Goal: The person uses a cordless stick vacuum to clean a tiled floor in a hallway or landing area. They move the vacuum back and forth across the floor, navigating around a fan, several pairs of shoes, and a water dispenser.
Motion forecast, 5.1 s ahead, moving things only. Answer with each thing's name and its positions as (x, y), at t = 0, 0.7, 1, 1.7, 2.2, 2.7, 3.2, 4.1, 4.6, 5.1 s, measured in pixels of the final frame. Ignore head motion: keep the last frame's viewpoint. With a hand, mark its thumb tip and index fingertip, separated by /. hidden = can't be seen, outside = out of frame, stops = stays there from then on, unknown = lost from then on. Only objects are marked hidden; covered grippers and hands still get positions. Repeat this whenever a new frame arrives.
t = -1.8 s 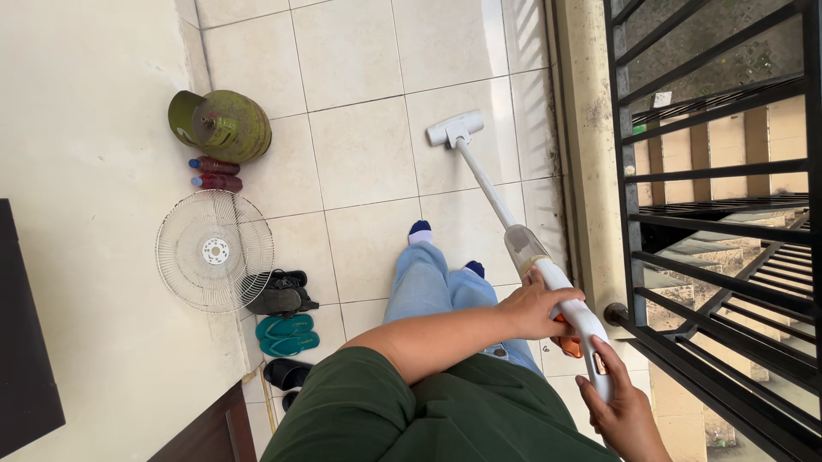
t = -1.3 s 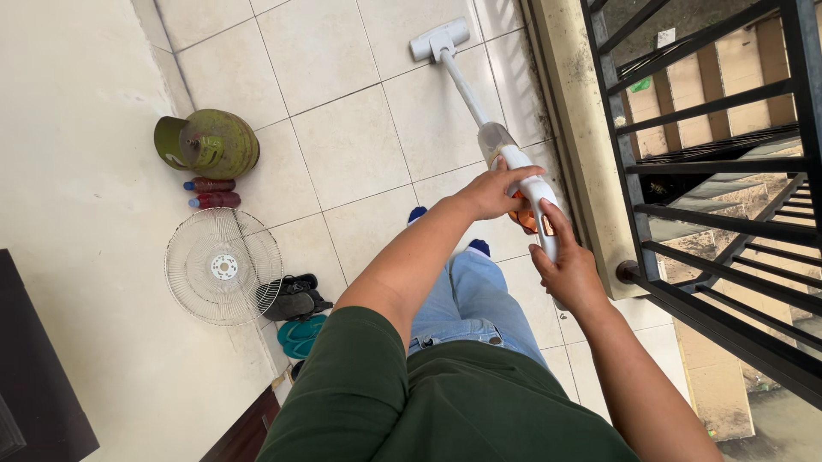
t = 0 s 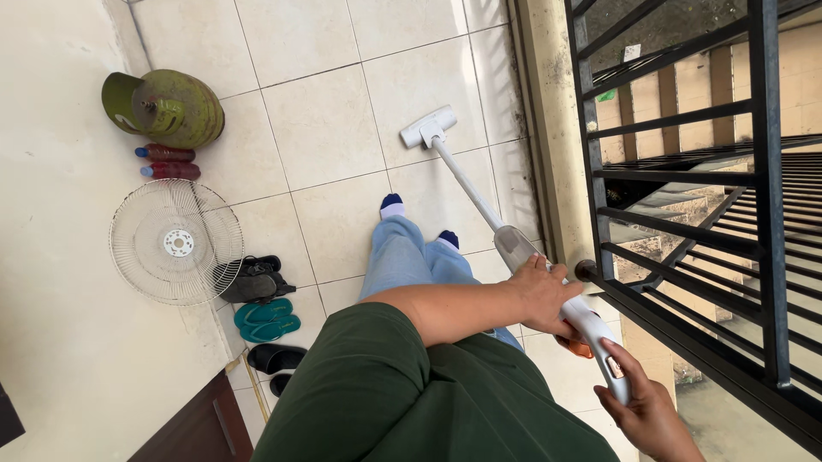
white cordless stick vacuum: (515, 246) (401, 214) (356, 228) (270, 272) (240, 277) (377, 333) (337, 243) (432, 266) (488, 318) (495, 224)
left hand: (576, 341)/(575, 288) (475, 276)/(461, 227) (422, 291)/(419, 243) (346, 318)/(335, 271) (321, 304)/(304, 262) (449, 393)/(450, 355) (396, 292)/(372, 256) (458, 301)/(446, 274) (502, 380)/(500, 351) (520, 291)/(517, 293)
right hand: (592, 389)/(604, 338) (495, 314)/(484, 264) (448, 330)/(436, 281) (348, 356)/(323, 314) (320, 353)/(284, 314) (449, 448)/(443, 403) (395, 318)/(386, 276) (460, 376)/(475, 339) (505, 452)/(543, 418) (496, 325)/(531, 281)

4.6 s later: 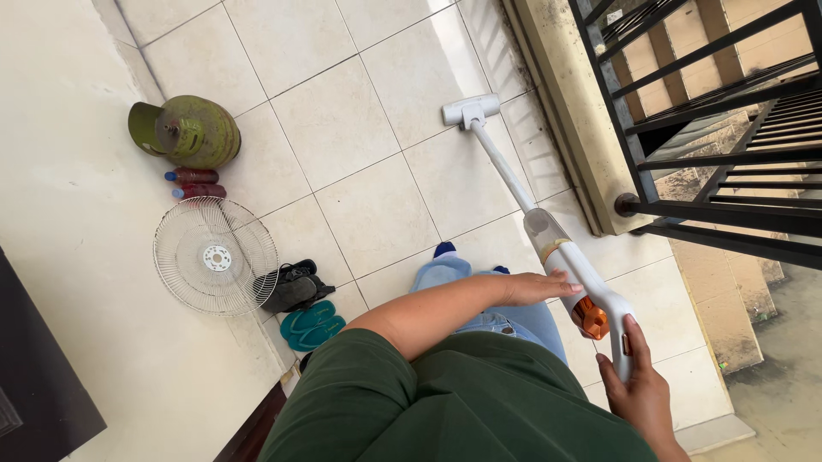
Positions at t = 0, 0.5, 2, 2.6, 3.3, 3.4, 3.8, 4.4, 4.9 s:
white cordless stick vacuum: (543, 230) (532, 118) (655, 293) (685, 317) (783, 405) (779, 394) (768, 384) (693, 354) (574, 313)
left hand: (575, 284)/(562, 271) (573, 181)/(568, 199) (662, 352)/(645, 342) (643, 411)/(634, 403) (749, 411)/(733, 402) (751, 412)/(733, 402) (718, 416)/(703, 407) (665, 396)/(655, 388) (574, 374)/(569, 370)
right hand: (596, 355)/(629, 310) (556, 222)/(584, 163) (732, 362)/(706, 360) (746, 367)/(724, 367) outside outside outside (816, 398)/(805, 416) (678, 358)/(679, 375)

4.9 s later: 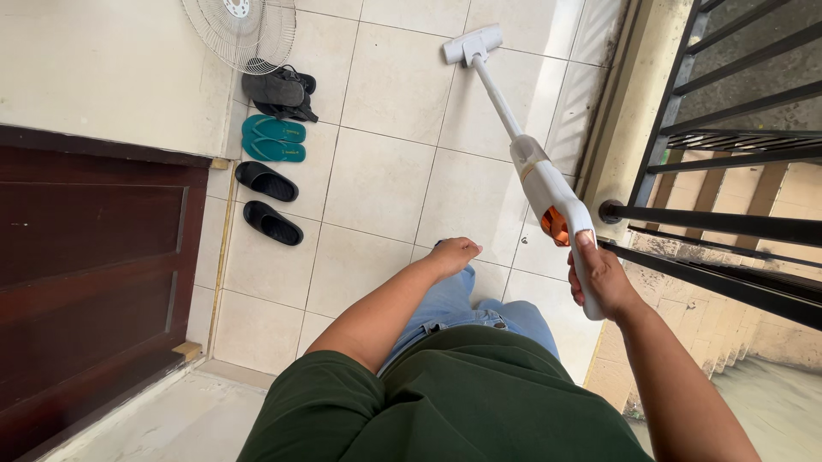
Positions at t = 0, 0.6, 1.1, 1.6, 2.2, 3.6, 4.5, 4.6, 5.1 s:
white cordless stick vacuum: (528, 154) (514, 124) (541, 73) outside outside outside outside outside outside
left hand: (480, 250)/(477, 253) (494, 193)/(491, 200) (542, 116)/(525, 121) (452, 2)/(444, 39) outside outside outside outside outside
right hand: (588, 235)/(573, 268) (591, 205)/(587, 239) (651, 127)/(668, 170) (496, 5)/(514, 45) outside/(484, 1) outside outside outside outside

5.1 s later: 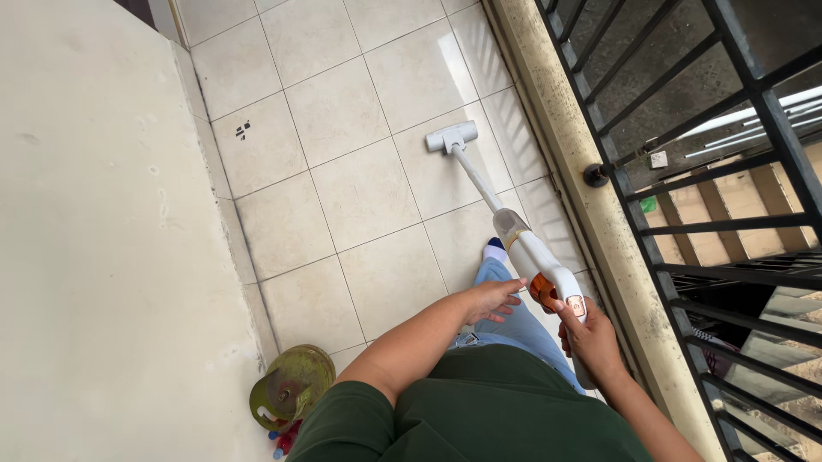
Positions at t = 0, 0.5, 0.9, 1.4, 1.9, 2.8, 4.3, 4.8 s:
white cordless stick vacuum: (510, 226) (524, 40) outside outside outside outside outside outside
left hand: (527, 279)/(520, 288) (555, 132)/(549, 157) (508, 48)/(506, 69) outside outside/(334, 3) outside outside outside
right hand: (559, 305)/(560, 314) (531, 151)/(542, 144) (467, 79)/(484, 70) (428, 31)/(414, 46) (420, 2)/(425, 27) outside outside outside

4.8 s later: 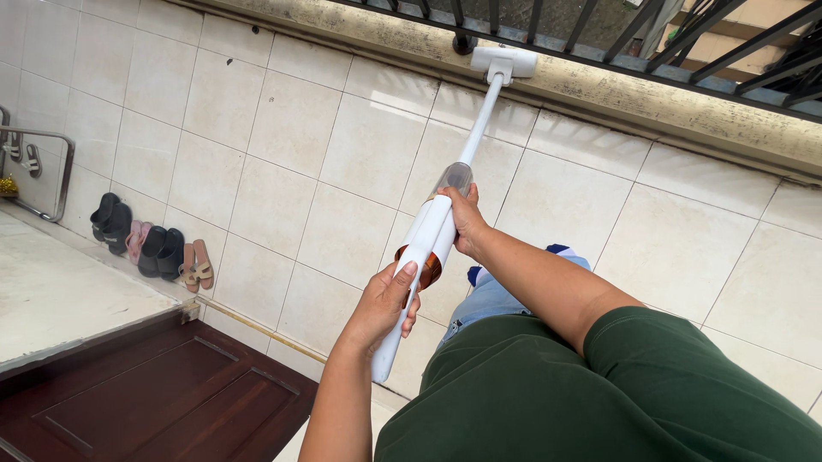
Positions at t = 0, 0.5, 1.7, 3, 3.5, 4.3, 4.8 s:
white cordless stick vacuum: (455, 181) (569, 179) (701, 257) outside outside outside outside
left hand: (415, 258)/(429, 271) (550, 262)/(546, 276) (727, 371)/(702, 376) outside outside outside outside
right hand: (440, 190)/(476, 184) (548, 186)/(562, 183) (668, 253)/(663, 240) outside outside outside outside

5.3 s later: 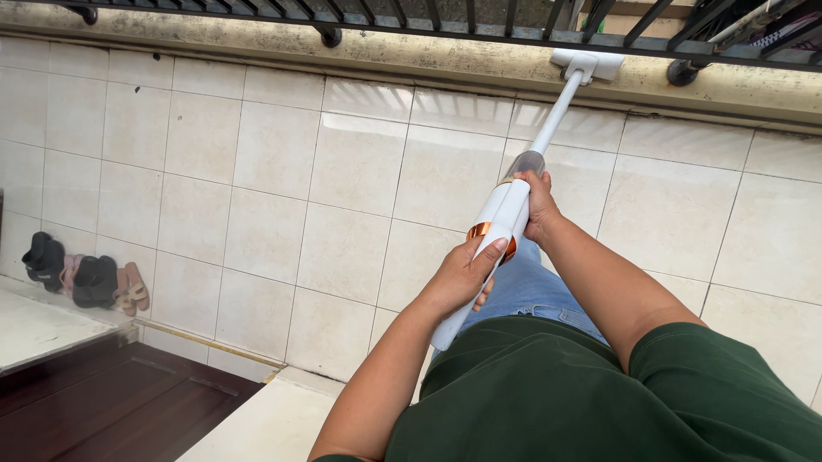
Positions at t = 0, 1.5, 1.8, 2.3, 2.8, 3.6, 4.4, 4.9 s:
white cordless stick vacuum: (527, 168) (316, 115) (376, 144) (496, 189) (605, 199) outside outside outside
left hand: (505, 236)/(508, 254) (292, 167)/(323, 190) (353, 207)/(377, 229) (486, 265)/(493, 281) (613, 281)/(597, 298) outside outside outside
right hand: (517, 173)/(529, 169) (325, 135)/(362, 124) (376, 159)/(412, 148) (487, 192)/(509, 182) (582, 200)/(593, 193) (800, 233)/(794, 225) outside outside

